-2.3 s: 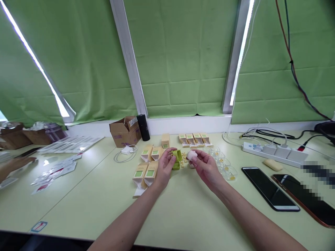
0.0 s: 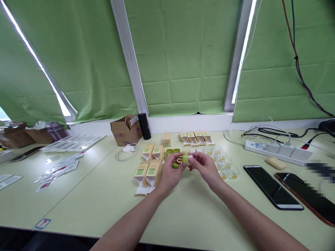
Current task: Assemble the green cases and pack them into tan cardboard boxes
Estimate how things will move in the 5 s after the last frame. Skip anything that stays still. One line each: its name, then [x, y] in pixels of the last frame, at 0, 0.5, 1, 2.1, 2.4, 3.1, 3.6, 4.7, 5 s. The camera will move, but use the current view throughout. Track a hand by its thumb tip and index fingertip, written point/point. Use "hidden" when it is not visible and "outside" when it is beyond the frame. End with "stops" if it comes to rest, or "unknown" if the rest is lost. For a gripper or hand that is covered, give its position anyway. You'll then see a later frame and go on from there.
green case lid with loop handle: [185, 160] [185, 160] [186, 161] [181, 154] [182, 157] stops
pale pink rounded insert: [191, 160] [191, 160] [191, 161] [186, 157] [186, 159] [185, 161] [184, 160] stops
right hand: [188, 157]/[189, 158] [190, 157]/[190, 157] [189, 157]/[189, 158] [187, 161]/[188, 156] [190, 164]/[184, 156] [192, 164]/[184, 157] [192, 164]/[183, 155] stops

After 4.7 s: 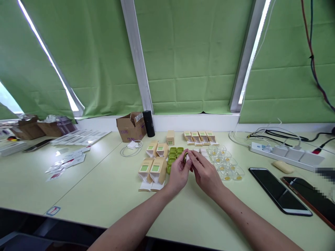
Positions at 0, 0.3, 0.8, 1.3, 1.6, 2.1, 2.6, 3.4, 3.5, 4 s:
green case lid with loop handle: [186, 157] [186, 157] [190, 153] [193, 155] [193, 158] [190, 156] [187, 155] [181, 151] stops
pale pink rounded insert: [188, 158] [187, 158] [191, 158] hidden hidden hidden [191, 155] [185, 150] stops
clear plastic case with yellow emblem: [226, 175] [226, 175] [226, 175] [226, 175] [226, 175] [226, 175] [226, 175] [226, 175] [225, 173] [217, 162]
left hand: [192, 159]/[190, 149] [191, 159]/[190, 149] [187, 156]/[190, 149] [187, 157]/[185, 149] [190, 165]/[191, 151] [192, 160]/[189, 152] [188, 155]/[189, 158] [181, 151]/[183, 154] stops
right hand: [195, 164]/[189, 151] [195, 164]/[188, 151] [194, 163]/[193, 151] [198, 152]/[199, 150] [198, 152]/[196, 154] [200, 153]/[197, 159] [204, 149]/[197, 157] [232, 174]/[227, 172] [234, 174]/[228, 176] [224, 163]/[224, 166]

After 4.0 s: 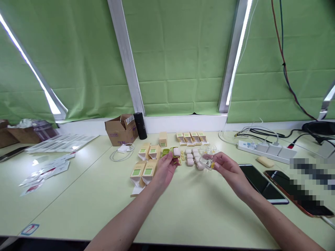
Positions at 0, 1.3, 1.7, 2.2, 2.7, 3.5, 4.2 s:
green case lid with loop handle: [173, 153] [170, 152] [172, 154] [175, 156] [177, 157] [180, 158] [184, 157]
pale pink rounded insert: [177, 151] [174, 151] [175, 153] [180, 157] [181, 158] [184, 159] hidden
clear plastic case with yellow emblem: [207, 162] [187, 164] [184, 165] [185, 162] stops
left hand: [173, 152]/[175, 155] [171, 153]/[171, 154] [173, 154]/[173, 155] [177, 156]/[176, 158] [179, 157]/[179, 159] [183, 160]/[181, 156] [185, 163]/[180, 152]
right hand: [214, 162]/[215, 165] [185, 170]/[187, 158] [185, 161]/[190, 159] [191, 158]/[189, 156] [193, 157]/[189, 155] [191, 159]/[188, 157] [191, 160]/[189, 151]

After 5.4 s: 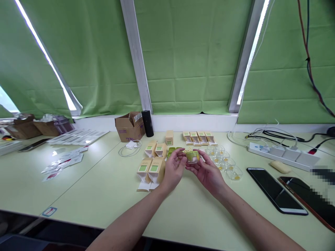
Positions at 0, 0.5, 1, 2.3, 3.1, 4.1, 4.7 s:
green case lid with loop handle: [192, 155] [194, 155] [189, 159] [192, 173] stops
clear plastic case with yellow emblem: [192, 159] [194, 159] [193, 158] [192, 179] stops
small tan cardboard box with green label: [186, 137] [186, 137] [186, 137] [186, 137] [187, 138] [181, 131] [189, 131]
left hand: [188, 158]/[185, 151] [187, 156]/[185, 153] [195, 164]/[188, 150] [192, 183]/[196, 172] [186, 152]/[189, 148] [183, 136]/[185, 131] [185, 153]/[192, 150]
right hand: [199, 158]/[196, 151] [200, 158]/[197, 152] [197, 163]/[198, 151] [208, 153]/[206, 152] [205, 157]/[204, 154] [209, 151]/[204, 153] [206, 150]/[202, 150]

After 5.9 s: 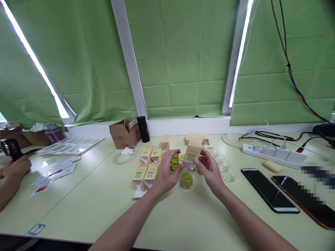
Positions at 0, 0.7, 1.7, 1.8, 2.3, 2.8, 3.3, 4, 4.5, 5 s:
small tan cardboard box with green label: [193, 153] [184, 160] [183, 168] [180, 166] [178, 154] [183, 157] [184, 158] stops
left hand: [183, 164]/[181, 152] [179, 164]/[178, 153] [180, 169]/[176, 160] [182, 170]/[175, 157] [175, 157]/[170, 150] [179, 158]/[171, 153] [178, 159]/[175, 153] [184, 167]/[183, 156] [181, 164]/[181, 155] [181, 165]/[182, 156]
right hand: [195, 158]/[196, 149] [193, 168]/[193, 155] [195, 168]/[195, 158] [195, 167]/[197, 156] [190, 167]/[195, 152] [188, 170]/[188, 156] [189, 168]/[187, 157] [193, 165]/[189, 155] stops

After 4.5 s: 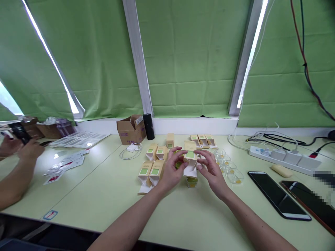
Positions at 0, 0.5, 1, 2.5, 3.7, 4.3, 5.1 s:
left hand: [187, 162]/[187, 153] [187, 163]/[188, 154] [186, 162]/[187, 154] [188, 165]/[189, 157] [189, 166]/[191, 154] [196, 178]/[191, 150] [189, 165]/[188, 154]

